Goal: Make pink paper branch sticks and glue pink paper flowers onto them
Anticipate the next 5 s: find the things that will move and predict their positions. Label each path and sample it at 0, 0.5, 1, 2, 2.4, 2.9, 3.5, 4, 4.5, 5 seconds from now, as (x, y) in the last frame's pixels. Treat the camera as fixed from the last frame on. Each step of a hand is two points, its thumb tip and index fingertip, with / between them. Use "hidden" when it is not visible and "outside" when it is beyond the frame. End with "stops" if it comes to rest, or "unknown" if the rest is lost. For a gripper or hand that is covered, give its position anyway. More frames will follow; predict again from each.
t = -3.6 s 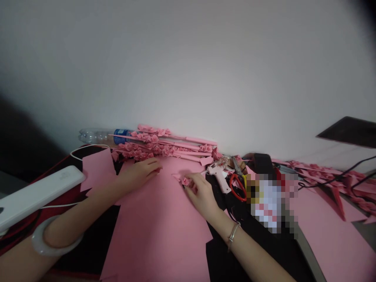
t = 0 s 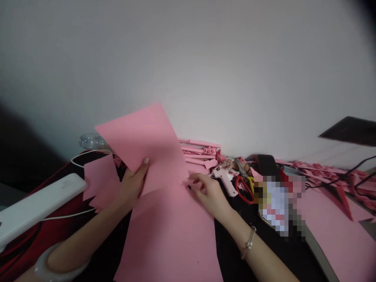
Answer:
pink paper sheet: (150, 149) (167, 170) (166, 173) (179, 196) (181, 221) (184, 226) (184, 229) (183, 227) (182, 223) (181, 220)
left hand: (149, 157)/(148, 153) (160, 171)/(160, 170) (161, 173)/(161, 171) (172, 191)/(175, 200) (168, 185)/(172, 172) (165, 189)/(172, 180) (164, 189)/(171, 179) (168, 184)/(177, 181) (171, 189)/(184, 187) (167, 197)/(182, 191)
right hand: (192, 186)/(188, 179) (198, 179)/(192, 177) (200, 177)/(196, 167) (218, 171)/(215, 167) (198, 191)/(199, 194) (197, 196)/(194, 179) (197, 193)/(191, 190) (198, 190)/(188, 182) (200, 194)/(188, 187) (193, 201)/(186, 187)

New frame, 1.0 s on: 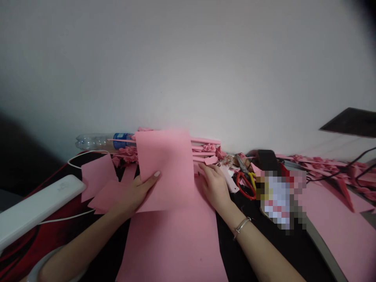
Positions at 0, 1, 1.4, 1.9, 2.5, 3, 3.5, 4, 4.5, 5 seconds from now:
pink paper sheet: (166, 171) (180, 194) (183, 219) (186, 224) (186, 227) (185, 226) (184, 222) (183, 220) (181, 223) (180, 224)
left hand: (160, 171)/(161, 169) (173, 189)/(176, 198) (169, 183)/(172, 170) (166, 187)/(172, 178) (164, 187)/(172, 177) (169, 182)/(178, 179) (172, 187)/(185, 185) (168, 196)/(183, 189) (166, 200)/(183, 190) (164, 200)/(184, 186)
right hand: (201, 175)/(197, 164) (219, 167)/(216, 163) (199, 189)/(201, 191) (198, 194)/(195, 176) (198, 190)/(192, 187) (199, 187)/(189, 180) (201, 191)/(189, 184) (195, 199)/(187, 184) (193, 201)/(186, 183) (191, 199)/(187, 179)

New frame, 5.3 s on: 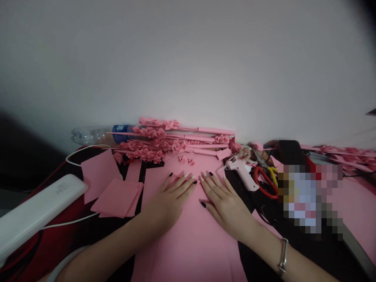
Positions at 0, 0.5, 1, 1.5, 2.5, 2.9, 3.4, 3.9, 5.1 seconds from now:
left hand: (173, 200)/(196, 184) (172, 199)/(194, 184) (174, 199)/(193, 184) (175, 198)/(194, 183) (176, 186)/(180, 185) (179, 179)/(179, 183) (181, 181)/(185, 185) (179, 191)/(191, 188) (178, 188)/(178, 195)
right hand: (205, 200)/(200, 179) (205, 200)/(199, 180) (205, 199)/(199, 181) (201, 199)/(199, 179) (220, 187)/(217, 187) (220, 185)/(215, 185) (217, 186)/(214, 190) (215, 191)/(202, 182) (219, 188)/(219, 193)

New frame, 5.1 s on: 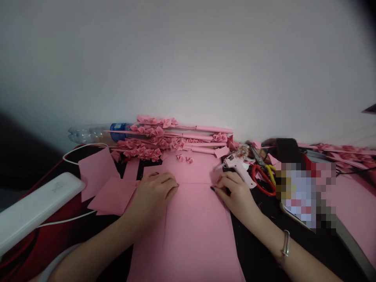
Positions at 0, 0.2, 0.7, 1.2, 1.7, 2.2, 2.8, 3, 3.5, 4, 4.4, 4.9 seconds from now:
left hand: (175, 186)/(176, 193) (173, 183)/(175, 188) (174, 186)/(178, 191) (182, 209)/(194, 190) (174, 200)/(179, 190) (178, 187)/(177, 193) (178, 186)/(182, 192) (178, 186)/(180, 192) (185, 207)/(193, 192) (178, 199)/(181, 192) (175, 195)/(173, 204) (176, 189)/(173, 198)
right hand: (216, 185)/(216, 190) (217, 185)/(216, 187) (217, 188)/(210, 190) (193, 209)/(193, 189) (215, 196)/(210, 189) (217, 186)/(214, 190) (215, 187)/(212, 190) (213, 188)/(207, 189) (200, 207)/(197, 189) (209, 203)/(206, 188) (216, 193)/(216, 197) (220, 188)/(219, 192)

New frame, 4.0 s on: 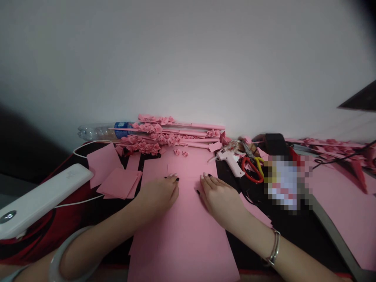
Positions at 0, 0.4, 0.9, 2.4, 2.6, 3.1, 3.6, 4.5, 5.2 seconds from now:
pink paper sheet: (189, 211) (190, 212) (190, 211) (189, 210) (189, 210) (188, 210) (189, 209) (189, 208) (190, 203)
smartphone in a light case: (284, 185) (284, 185) (284, 185) (283, 173) (283, 174) (283, 172) (286, 154) stops
left hand: (174, 185)/(177, 181) (172, 182)/(171, 190) (173, 177)/(170, 184) (173, 177)/(170, 187) (173, 178)/(169, 187) (172, 178)/(170, 187) (173, 178)/(169, 186) (176, 175)/(181, 179) (176, 175)/(184, 180)
right hand: (202, 189)/(200, 177) (209, 181)/(209, 185) (212, 176)/(211, 180) (267, 183)/(291, 172) (267, 184)/(292, 172) (272, 182)/(296, 170) (279, 162)/(295, 147) (202, 178)/(203, 179) (200, 178)/(194, 179)

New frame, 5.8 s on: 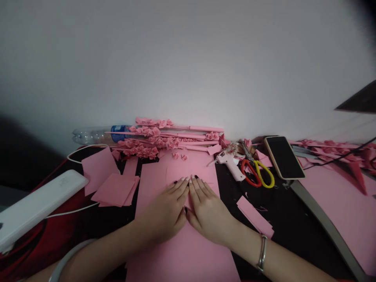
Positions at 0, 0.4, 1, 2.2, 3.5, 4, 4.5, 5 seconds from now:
pink paper sheet: (188, 205) (190, 206) (189, 204) (190, 199) (190, 190) (190, 184) stops
left hand: (179, 208)/(192, 186) (171, 198)/(176, 187) (173, 183)/(174, 186) (170, 195)/(175, 186) (171, 179)/(177, 187) (177, 203)/(190, 187) (169, 189)/(172, 189) (170, 180)/(171, 186)
right hand: (188, 207)/(188, 183) (207, 192)/(206, 184) (211, 184)/(207, 183) (210, 193)/(205, 187) (210, 183)/(206, 188) (194, 203)/(188, 186) (211, 195)/(206, 194) (212, 187)/(207, 185)

